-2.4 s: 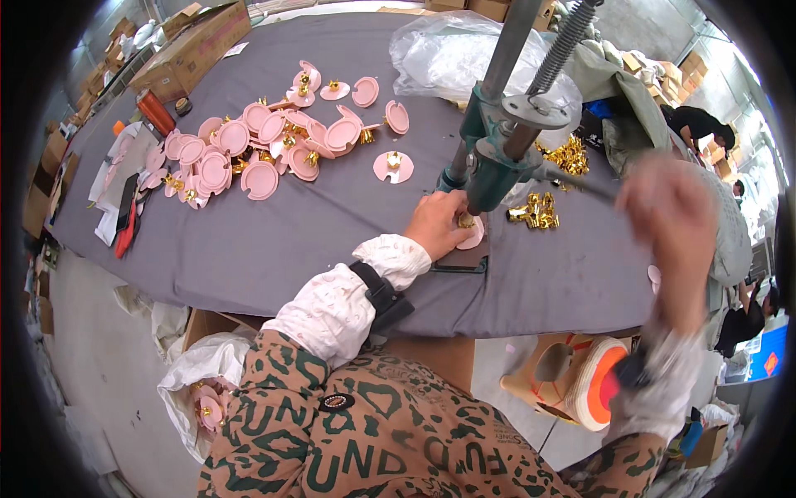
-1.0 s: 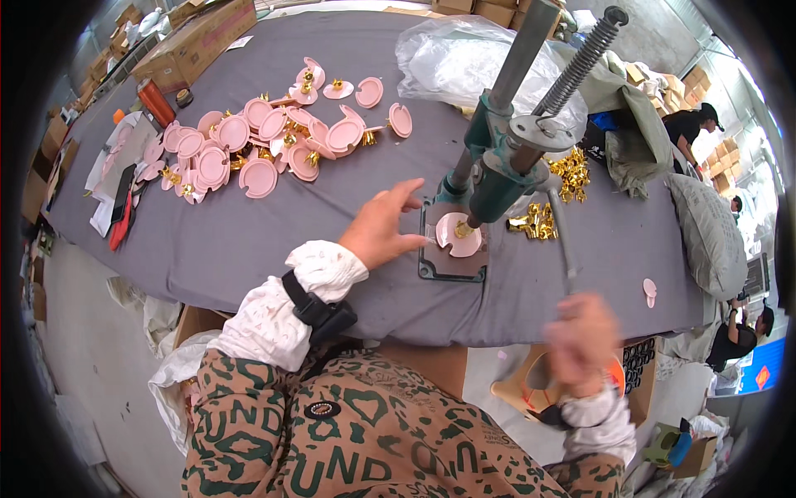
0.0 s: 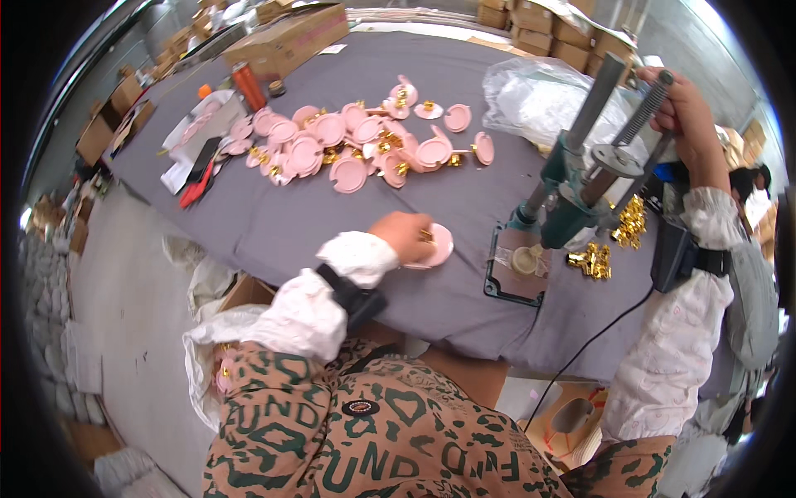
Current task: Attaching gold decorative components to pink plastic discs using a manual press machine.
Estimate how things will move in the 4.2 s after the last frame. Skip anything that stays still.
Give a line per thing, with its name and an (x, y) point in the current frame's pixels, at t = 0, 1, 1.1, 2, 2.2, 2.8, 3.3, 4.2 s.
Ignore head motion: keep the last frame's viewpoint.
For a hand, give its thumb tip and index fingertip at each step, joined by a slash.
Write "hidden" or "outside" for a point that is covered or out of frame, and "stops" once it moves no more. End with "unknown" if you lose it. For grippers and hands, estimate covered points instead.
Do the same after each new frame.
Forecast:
metal press lever: (647, 168) (664, 163) (670, 160) (652, 193) (624, 272) (662, 179) (666, 161) (643, 204)
pink disc with gold knob: (348, 174) (371, 196) (371, 210) (537, 264) (537, 261) (515, 255) (440, 254) (440, 254)
pink disc with gold knob: (394, 168) (394, 168) (394, 168) (394, 168) (394, 168) (394, 168) (394, 151) (527, 263)
left hand: (426, 248)/(419, 231) (356, 206)/(358, 195) (354, 230)/(362, 220) (530, 268)/(539, 225) (528, 272)/(539, 224) (515, 264)/(520, 221) (430, 163)/(427, 156) (528, 272)/(529, 247)
right hand: (653, 72)/(643, 74) (659, 81)/(648, 84) (661, 81)/(650, 84) (686, 99)/(678, 102) (613, 345)/(610, 340) (677, 84)/(660, 82) (663, 78)/(650, 80) (701, 151)/(686, 136)

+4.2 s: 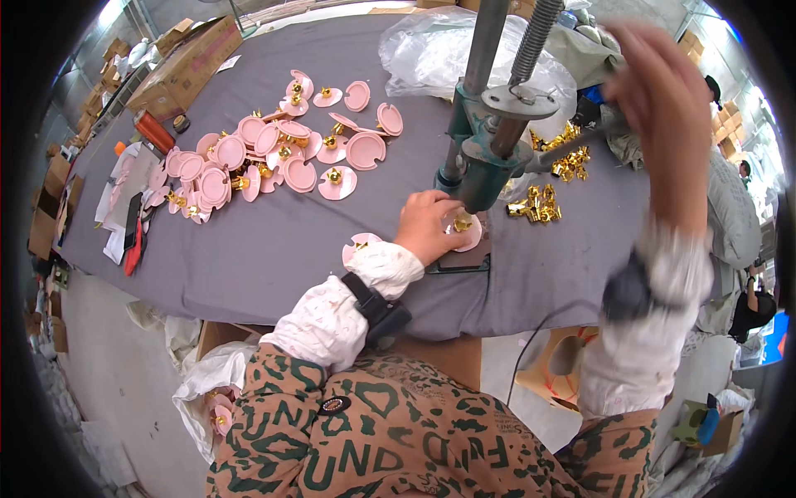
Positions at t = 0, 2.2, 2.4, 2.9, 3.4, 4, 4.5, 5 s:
metal press lever: (575, 143) (596, 125) (583, 116) (578, 198) (581, 141) (584, 110) (580, 108) (574, 226)
pink disc with gold knob: (337, 182) (410, 196) (452, 223) (452, 225) (462, 230) (365, 235) stops
pink disc with gold knob: hidden (386, 129) (386, 129) (386, 129) (386, 129) (381, 129) (459, 225) (468, 231)
pink disc with gold knob: (366, 151) (366, 151) (366, 151) (366, 151) (366, 151) (392, 147) (379, 159) (379, 159)
left hand: (468, 239)/(462, 212) (396, 201)/(397, 183) (449, 231)/(454, 210) (443, 231)/(441, 180) (466, 230)/(466, 197) (377, 170)/(391, 163) (454, 231)/(450, 211) (461, 238)/(456, 203)
right hand: (640, 66)/(616, 51) (591, 10)/(591, 22) outside/(578, 7) (660, 247)/(637, 252) (614, 30)/(599, 35) outside/(555, 0) (573, 0)/(582, 11) (591, 309)/(591, 314)

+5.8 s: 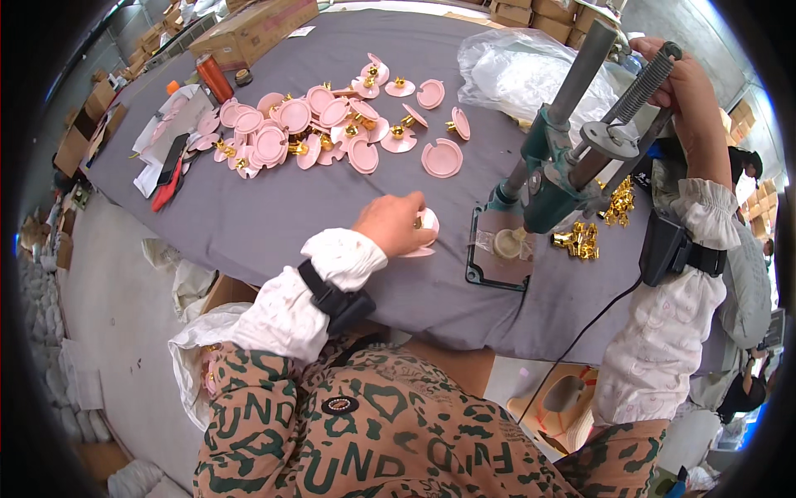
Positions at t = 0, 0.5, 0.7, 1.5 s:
metal press lever: (638, 152) (642, 148) (636, 148) (660, 139)
pink disc with gold knob: (418, 248) (212, 290) hidden hidden
pink disc with gold knob: (423, 227) (214, 274) hidden hidden
pink disc with gold knob: (442, 158) (442, 158) (442, 158) (438, 198)
left hand: (438, 233)/(424, 215) (217, 281)/(201, 274) (245, 284)/(231, 273) (412, 216)/(419, 204)
right hand: (641, 43)/(630, 44) (651, 43)/(641, 46) (647, 42)/(633, 42) (660, 49)/(641, 47)

